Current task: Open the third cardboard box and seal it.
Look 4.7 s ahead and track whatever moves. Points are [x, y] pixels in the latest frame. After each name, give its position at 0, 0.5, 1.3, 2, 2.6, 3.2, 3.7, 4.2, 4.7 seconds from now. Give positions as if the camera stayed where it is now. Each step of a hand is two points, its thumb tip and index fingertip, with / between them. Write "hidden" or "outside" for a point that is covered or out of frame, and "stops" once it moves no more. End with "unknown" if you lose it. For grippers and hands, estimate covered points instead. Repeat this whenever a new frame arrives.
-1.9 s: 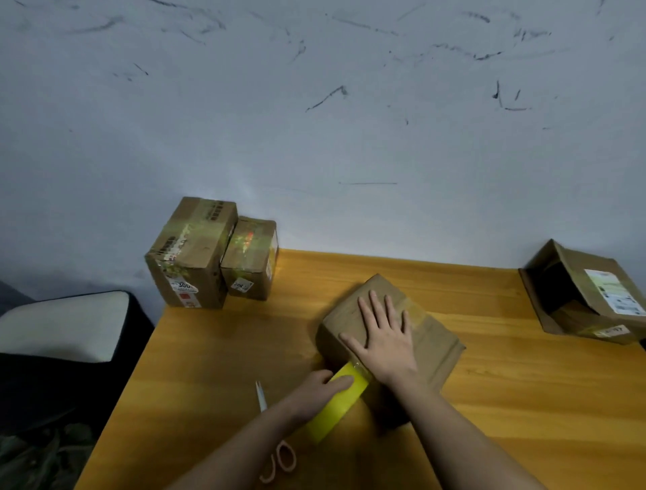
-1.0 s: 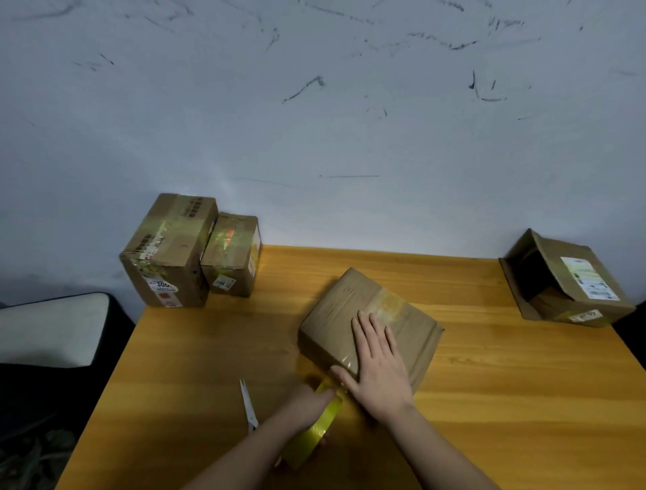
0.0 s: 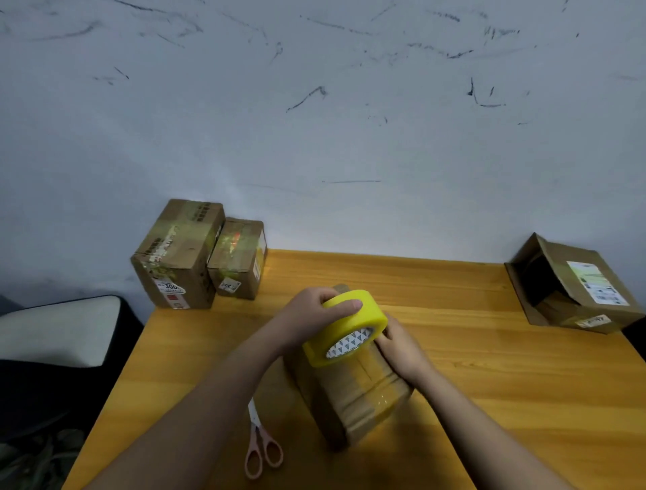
cardboard box with scribbled shipping label: [349, 376] [346, 381] [335, 367] [371, 327] [373, 323] [373, 321] [371, 326] [356, 373] [354, 373]
roll of yellow packing tape: [344, 329] [344, 336] [278, 391] [339, 381] [338, 418] [344, 406] [334, 380] [347, 334] [349, 335]
left hand: [368, 303]/[352, 311] [377, 298]/[354, 308] [315, 356]/[287, 364] [351, 365]/[341, 366] [350, 379]/[343, 404] [360, 368]/[351, 386] [348, 360]/[341, 369] [366, 307]/[351, 303] [376, 301]/[354, 302]
right hand: [367, 325]/[360, 309] [354, 376]/[360, 318] [349, 341]/[358, 315] [344, 327]/[352, 301] [353, 327]/[358, 290] [348, 335]/[359, 293] [356, 316]/[368, 277] [379, 326]/[383, 314] [363, 363]/[374, 315]

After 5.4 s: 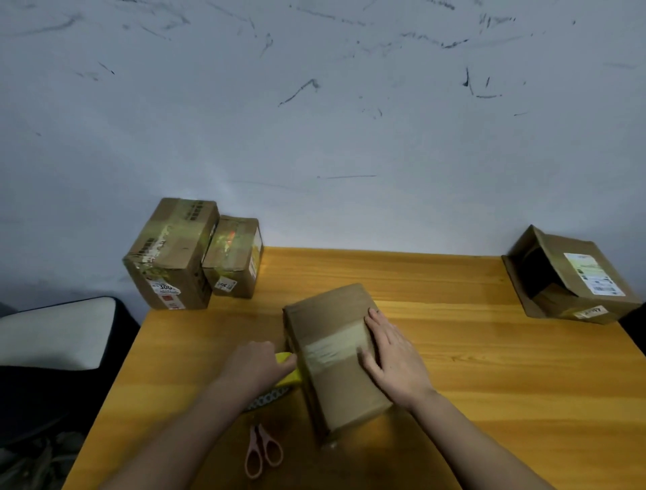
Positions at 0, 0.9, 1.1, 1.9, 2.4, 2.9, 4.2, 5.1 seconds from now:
cardboard box with scribbled shipping label: [337, 360] [354, 349] [350, 357] [358, 367] [356, 356] [355, 353] [367, 315] [365, 316]
roll of yellow packing tape: [273, 383] [291, 383] [301, 358] [379, 319] [285, 358] [285, 378] [353, 398] [351, 398]
left hand: [296, 351]/[269, 368] [307, 341]/[289, 341] [335, 309]/[307, 328] [408, 287]/[385, 292] [329, 335]/[299, 328] [315, 348]/[295, 359] [363, 366]/[362, 378] [367, 398]/[346, 377]
right hand: [358, 344]/[363, 311] [313, 343]/[345, 298] [334, 316]/[360, 289] [385, 325]/[377, 336] [383, 308]/[376, 315] [325, 303]/[344, 278] [361, 313]/[368, 278] [362, 313]/[368, 278]

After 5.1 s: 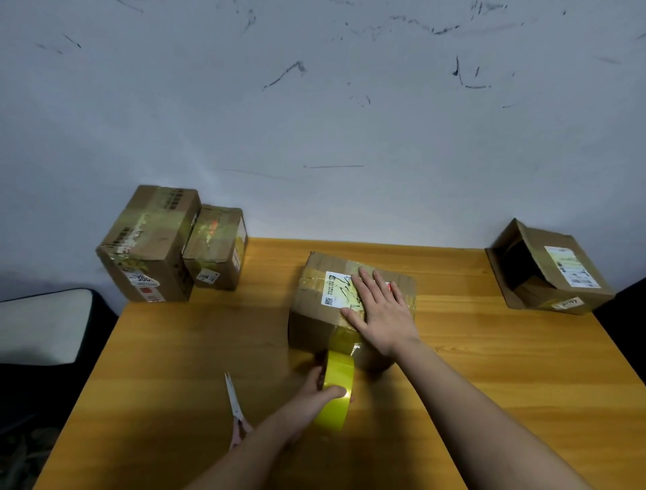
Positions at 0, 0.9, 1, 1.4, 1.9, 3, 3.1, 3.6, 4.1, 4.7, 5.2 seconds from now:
roll of yellow packing tape: [335, 391] [334, 383] [334, 383] [334, 383] [334, 383] [335, 398] [336, 396] [337, 400] [288, 411] [182, 434] [195, 418]
pink-handled scissors: [238, 417] [238, 417] [238, 417] [241, 428] [272, 362] [386, 375] [380, 375] [379, 376] [373, 389] [266, 423] [269, 427]
left hand: [351, 390]/[331, 369] [244, 393]/[248, 388] [227, 410]/[224, 412] [237, 427]/[243, 441] [282, 350]/[293, 358] [335, 378]/[312, 374] [335, 377]/[313, 374] [334, 377]/[315, 377] [294, 396]/[281, 382] [201, 459]/[201, 427] [302, 357]/[300, 326]
right hand: [347, 306]/[354, 270] [266, 371]/[264, 362] [256, 410]/[259, 400] [245, 436]/[256, 425] [289, 376]/[287, 382] [390, 392]/[408, 387] [387, 391]/[402, 388] [388, 392]/[407, 396] [384, 403]/[401, 407] [275, 429]/[284, 397] [350, 325]/[361, 297]

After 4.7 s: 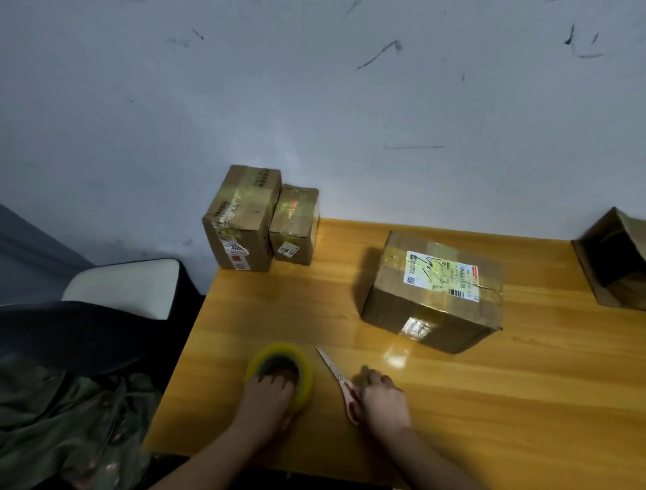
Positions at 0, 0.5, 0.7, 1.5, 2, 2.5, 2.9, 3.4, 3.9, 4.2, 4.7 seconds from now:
cardboard box with scribbled shipping label: [434, 290] [434, 286] [433, 288] [429, 291] [421, 308] [417, 309] [424, 306] [423, 307] [427, 299] [412, 305] [414, 305]
roll of yellow packing tape: [280, 379] [308, 358] stops
left hand: [289, 405]/[287, 379] [390, 324]/[386, 296] [422, 316]/[426, 267] [426, 317]/[429, 261] [445, 272]/[431, 251] [410, 255]/[383, 251] [392, 248]/[376, 259] [389, 249]/[371, 257] [397, 278]/[376, 290] [413, 270]/[389, 274] [399, 264]/[397, 284]
right hand: [354, 390]/[360, 363] [438, 298]/[447, 273] [437, 297]/[442, 273] [425, 335]/[436, 277] [453, 266]/[448, 254] [447, 263]/[470, 255] [407, 307]/[409, 281] [401, 327]/[401, 289] [478, 278]/[496, 267] [456, 275]/[448, 287] [469, 270]/[448, 293]

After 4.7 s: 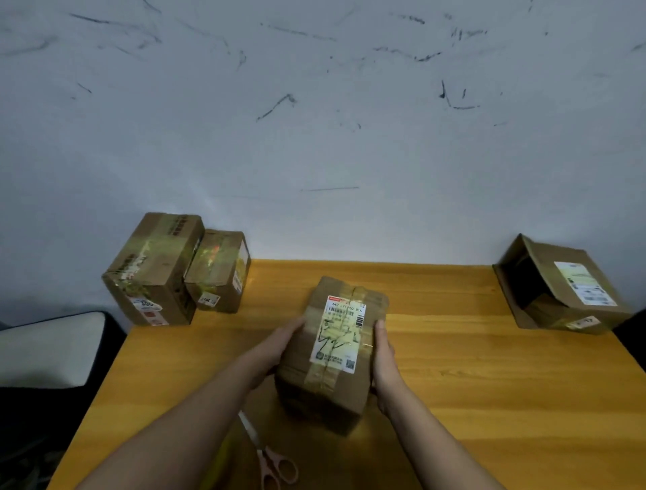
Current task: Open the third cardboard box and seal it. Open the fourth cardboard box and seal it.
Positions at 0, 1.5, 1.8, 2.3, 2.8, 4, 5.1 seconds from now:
cardboard box with scribbled shipping label: [334, 351] [278, 271] [267, 270] stops
cardboard box with open flaps: [561, 286] [561, 286] [561, 286] [561, 286] [561, 286] [544, 285] [352, 390]
left hand: [306, 314]/[310, 333] [221, 294]/[215, 283] [265, 289]/[268, 297] [441, 318]/[437, 318] [583, 328]/[541, 316] [547, 311]/[514, 281] [316, 437]/[308, 405]
right hand: [375, 314]/[369, 334] [284, 271]/[303, 274] [329, 301]/[322, 303] [514, 361]/[497, 362] [629, 354]/[624, 354] [589, 302]/[575, 310] [394, 420]/[388, 419]

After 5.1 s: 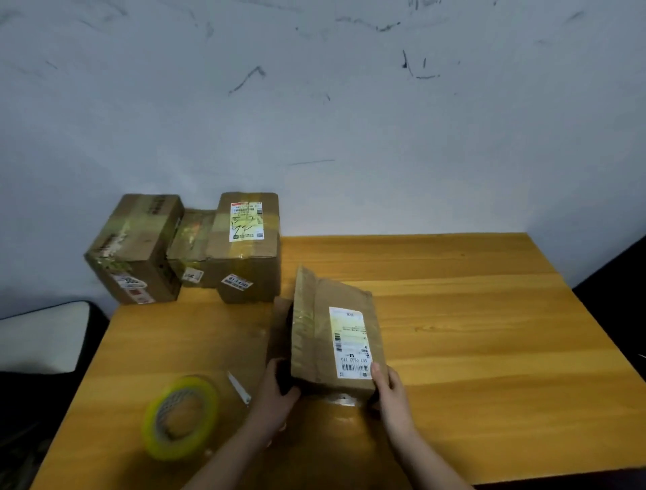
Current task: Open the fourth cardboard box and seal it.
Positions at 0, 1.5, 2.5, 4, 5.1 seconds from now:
roll of yellow packing tape: [183, 417] [183, 417] [233, 354] [323, 325] [198, 416]
cardboard box with open flaps: [331, 340] [346, 325] [341, 335] stops
left hand: [301, 384]/[292, 358] [342, 336]/[343, 316] [246, 379]/[237, 347] [333, 310]/[327, 314] [189, 394]/[190, 402]
right hand: [370, 365]/[366, 366] [349, 339]/[349, 334] [239, 363]/[244, 301] [345, 273]/[348, 274] [174, 359]/[177, 354]

